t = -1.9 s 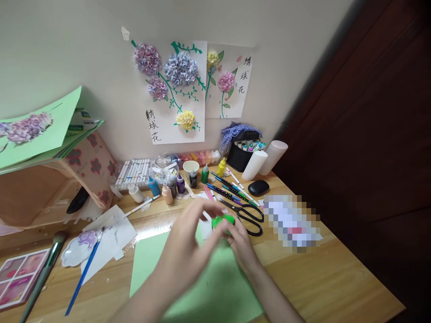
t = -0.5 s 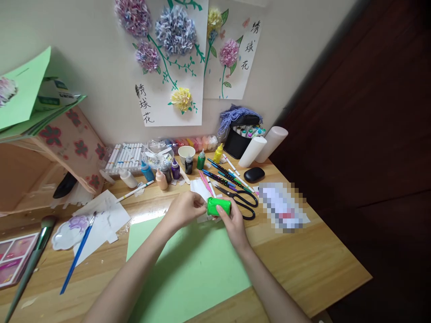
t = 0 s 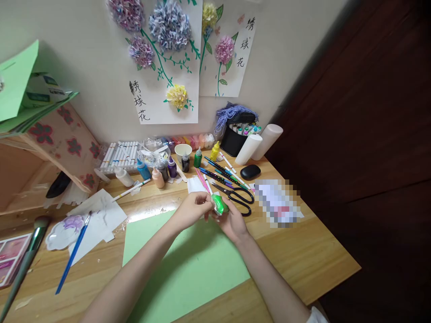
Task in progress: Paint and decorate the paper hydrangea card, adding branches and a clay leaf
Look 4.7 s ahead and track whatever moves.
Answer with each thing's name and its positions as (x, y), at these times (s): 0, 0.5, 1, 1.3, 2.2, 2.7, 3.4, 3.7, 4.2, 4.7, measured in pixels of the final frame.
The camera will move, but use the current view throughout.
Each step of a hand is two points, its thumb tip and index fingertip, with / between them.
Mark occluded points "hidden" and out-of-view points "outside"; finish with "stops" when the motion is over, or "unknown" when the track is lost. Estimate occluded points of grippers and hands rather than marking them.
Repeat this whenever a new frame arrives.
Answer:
green clay packet: (218, 205) (213, 200) (214, 202) (217, 203) (217, 201) (217, 207) (212, 204) (211, 205) (197, 219) (164, 232)
left hand: (213, 207)/(213, 210) (210, 204)/(210, 210) (210, 210)/(212, 215) (213, 210)/(213, 214) (214, 208)/(211, 213) (227, 224)/(223, 193) (211, 212)/(211, 201) (213, 213)/(211, 204) (201, 230)/(198, 216) (173, 249)/(168, 223)
right hand: (221, 195)/(216, 201) (215, 207)/(218, 214) (216, 212)/(220, 217) (218, 211)/(226, 219) (222, 206)/(223, 213) (225, 204)/(229, 214) (222, 204)/(223, 204) (218, 207)/(214, 200) (202, 222)/(201, 215) (167, 236)/(169, 230)

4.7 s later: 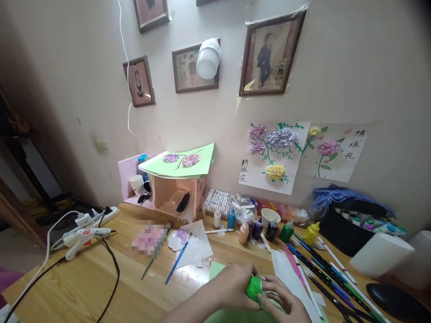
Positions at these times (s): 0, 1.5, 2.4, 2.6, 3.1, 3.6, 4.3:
green clay packet: (254, 288) outside outside outside outside outside outside
green hydrangea card: (179, 161) (256, 257) (259, 297) stops
left hand: (264, 317)/(258, 281) outside (246, 322)/(249, 316) outside/(256, 317) outside outside outside
right hand: (259, 293)/(257, 290) (333, 306)/(320, 294) outside outside/(252, 315) outside/(234, 316) outside outside

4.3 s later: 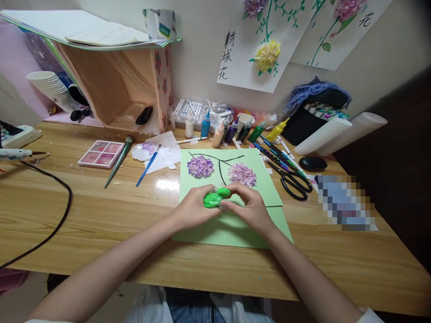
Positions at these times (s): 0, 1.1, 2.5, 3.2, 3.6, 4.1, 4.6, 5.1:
green clay packet: (212, 200) (157, 170) stops
small green clay piece: (225, 193) (254, 173) (256, 179) (255, 175) (247, 173) (253, 173) (253, 171) (254, 177)
left hand: (226, 205)/(221, 202) (164, 177)/(157, 164) (260, 177)/(254, 180) (255, 169)/(256, 180) (260, 176)/(251, 179) (261, 171)/(259, 181) (252, 169)/(249, 174) (264, 177)/(259, 181)
right hand: (220, 202)/(221, 194) (250, 179)/(249, 174) (255, 181)/(254, 171) (259, 176)/(257, 170) (253, 180)/(250, 173) (256, 178)/(248, 164) (265, 172)/(262, 168) (256, 180)/(249, 174)

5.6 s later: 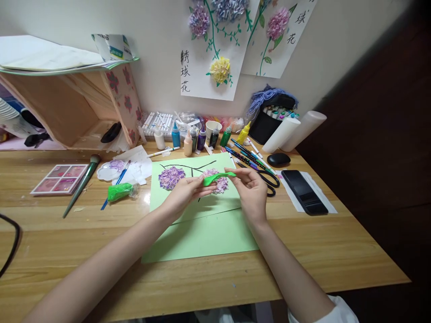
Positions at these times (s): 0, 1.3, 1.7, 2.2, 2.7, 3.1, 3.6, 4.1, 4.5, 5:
small green clay piece: (218, 178) (213, 189) (209, 184) (219, 188) (253, 172) (249, 179) (232, 181) (215, 184) (216, 188) (214, 192)
left hand: (210, 175)/(214, 182) (221, 183)/(217, 187) (220, 183)/(222, 188) (214, 177)/(222, 185) (205, 170)/(218, 172) (214, 184)/(220, 185) (217, 191)/(222, 195) (214, 180)/(220, 189) (218, 187)/(217, 191) (217, 190)/(215, 198)
right hand: (228, 177)/(230, 174) (218, 187)/(213, 182) (214, 188)/(203, 173) (213, 195)/(207, 177) (256, 161)/(250, 168) (247, 163)/(246, 175) (245, 164)/(249, 185) (218, 188)/(207, 179) (216, 192)/(208, 183) (215, 193)/(209, 194)

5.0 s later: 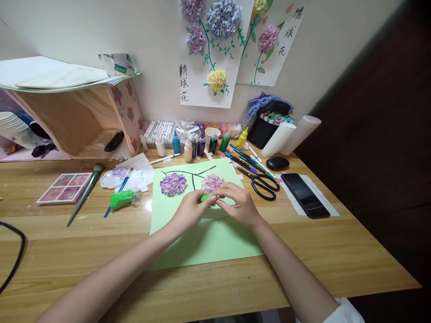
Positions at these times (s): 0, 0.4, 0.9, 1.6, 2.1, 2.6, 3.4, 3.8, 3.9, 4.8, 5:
small green clay piece: (215, 197) (255, 168) (225, 187) (200, 207) (199, 209) (202, 207) (197, 210) stops
small green clay piece: (205, 197) (171, 175) hidden hidden hidden hidden hidden hidden hidden hidden hidden
left hand: (217, 196)/(216, 204) (185, 178)/(188, 181) (180, 201)/(188, 196) (182, 206)/(189, 202) (181, 205)/(187, 202) (181, 205)/(187, 202) (182, 207)/(189, 207) (182, 207)/(190, 207) (182, 207)/(189, 207) (183, 207)/(190, 207) (185, 212)/(195, 210)
right hand: (215, 199)/(209, 200) (250, 171)/(248, 169) (221, 191)/(221, 187) (201, 208)/(194, 207) (203, 211)/(198, 210) (207, 220)/(201, 206) (205, 222)/(197, 208) (203, 227)/(192, 215) (204, 227)/(193, 216) (210, 221)/(199, 212) (210, 219)/(199, 208)

